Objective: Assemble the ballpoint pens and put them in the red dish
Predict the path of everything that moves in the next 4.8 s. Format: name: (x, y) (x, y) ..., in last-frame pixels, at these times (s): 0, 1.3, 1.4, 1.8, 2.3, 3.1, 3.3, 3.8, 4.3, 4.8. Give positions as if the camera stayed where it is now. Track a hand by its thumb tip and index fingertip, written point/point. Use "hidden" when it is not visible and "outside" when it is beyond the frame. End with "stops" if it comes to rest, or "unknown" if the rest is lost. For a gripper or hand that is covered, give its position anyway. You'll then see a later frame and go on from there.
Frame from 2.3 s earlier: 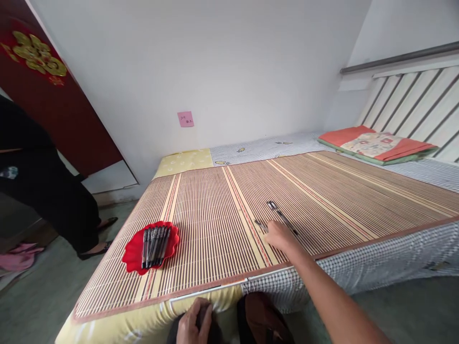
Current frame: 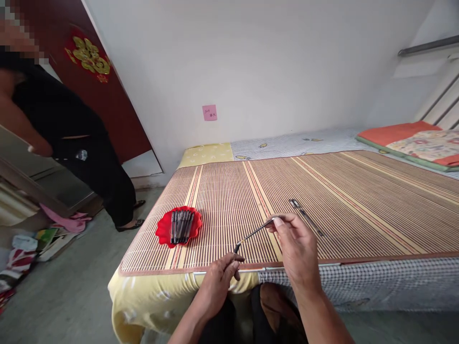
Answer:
thin pen refill with silver tip: (256, 231) (242, 239) (244, 239) (245, 241) (244, 240) (243, 243) (238, 244) (240, 241) (232, 244) (233, 242)
clear and black pen cap: (293, 204) (293, 204) (293, 204) (293, 204) (293, 204) (293, 204) (293, 204) (293, 204) (283, 204) (272, 215)
left hand: (238, 258)/(245, 262) (243, 262)/(253, 267) (244, 263)/(254, 269) (247, 264)/(257, 273) (246, 263)/(255, 272) (247, 261)/(253, 274) (243, 257)/(245, 266) (238, 262)/(237, 274) (228, 263)/(228, 274) (226, 261)/(227, 270)
right hand: (276, 217)/(272, 218) (249, 232)/(239, 230) (246, 235)/(236, 234) (247, 232)/(241, 235) (245, 235)/(239, 236) (241, 237)/(240, 242) (238, 234)/(239, 242) (272, 213)/(271, 207) (287, 206)/(286, 206) (276, 217)/(272, 215)

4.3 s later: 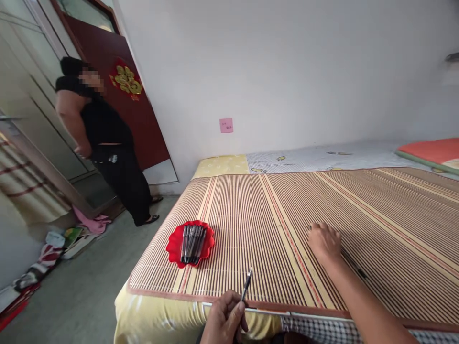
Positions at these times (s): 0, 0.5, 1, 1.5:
clear and black pen cap: (310, 227) (296, 240) (265, 266) (262, 281)
left hand: (245, 299)/(244, 312) (243, 296)/(243, 306) (241, 299)/(242, 309) (245, 308)/(246, 316)
right hand: (314, 231)/(313, 230) (301, 242)/(296, 239) (267, 256)/(265, 252) (264, 262)/(258, 255)

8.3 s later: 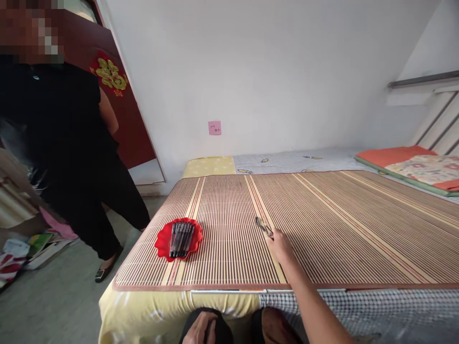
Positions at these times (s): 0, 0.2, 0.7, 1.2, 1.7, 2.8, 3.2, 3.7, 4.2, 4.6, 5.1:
pen barrel with black grip: (268, 231) (260, 234) (221, 269) (226, 305) (223, 322) (230, 337) (228, 337) (221, 332) (225, 334) (226, 330) (227, 330)
thin pen refill with silver tip: (268, 227) (265, 231) (238, 267) (251, 274) (254, 305) (266, 302) (264, 305) (235, 314) (228, 309) (229, 307) (230, 306)
right hand: (268, 237)/(268, 237) (260, 237)/(260, 240) (229, 276)/(226, 272) (247, 281)/(230, 272) (262, 277)/(248, 267) (291, 277)/(282, 266) (281, 281)/(270, 271) (238, 303)/(227, 297) (231, 301)/(217, 294) (232, 295)/(220, 295) (230, 302)/(226, 304)

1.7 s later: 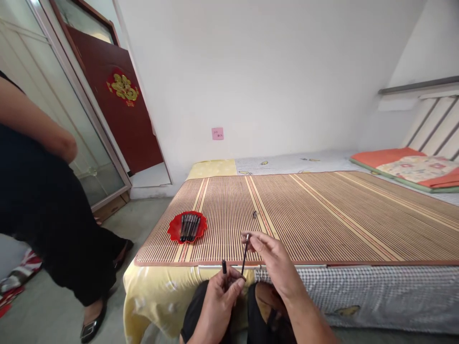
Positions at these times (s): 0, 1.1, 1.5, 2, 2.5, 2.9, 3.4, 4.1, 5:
pen barrel with black grip: (224, 271) (229, 279) (228, 279) (223, 272) (225, 273) (226, 273) (227, 275) (229, 274) (213, 259)
thin pen refill with silver tip: (245, 254) (252, 247) (250, 249) (231, 252) (227, 255) (228, 256) (229, 256) (231, 257) (214, 249)
left hand: (246, 275)/(241, 286) (230, 277)/(241, 281) (229, 277)/(239, 279) (223, 273)/(229, 282) (226, 270)/(232, 283) (227, 270)/(233, 283) (228, 269)/(232, 283) (230, 269)/(233, 282) (211, 260)/(219, 266)
right hand: (251, 235)/(242, 234) (268, 230)/(264, 228) (261, 233)/(256, 230) (233, 245)/(226, 245) (229, 249)/(220, 248) (230, 247)/(222, 251) (229, 253)/(226, 257) (230, 252)/(227, 256) (254, 212)/(256, 209)

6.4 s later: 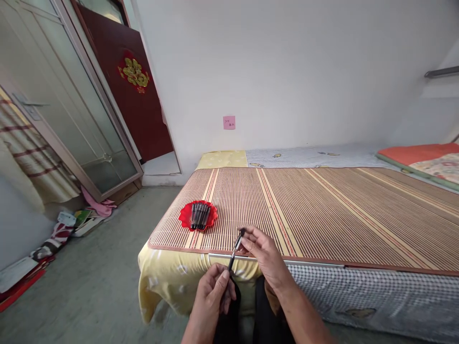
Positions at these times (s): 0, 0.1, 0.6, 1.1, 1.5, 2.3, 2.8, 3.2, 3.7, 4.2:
pen barrel with black grip: (230, 266) (230, 266) (230, 268) (227, 269) (228, 273) (233, 270) (234, 269) (209, 248) (190, 218) (193, 219)
clear and black pen cap: (240, 238) (238, 240) (240, 238) (230, 256) (233, 258) (240, 249) (239, 250) (212, 233) (194, 207) (195, 207)
left hand: (230, 267)/(231, 278) (230, 268)/(232, 279) (230, 270)/(231, 282) (228, 267)/(230, 278) (231, 270)/(232, 274) (236, 284)/(233, 292) (233, 292)/(229, 293) (209, 262)/(205, 267) (187, 222)/(188, 225) (190, 221)/(190, 222)
right hand: (240, 236)/(237, 229) (238, 240)/(235, 231) (242, 236)/(238, 229) (231, 256)/(228, 251) (231, 258)/(233, 257) (237, 249)/(232, 247) (237, 250)/(233, 252) (226, 283)/(226, 292) stops

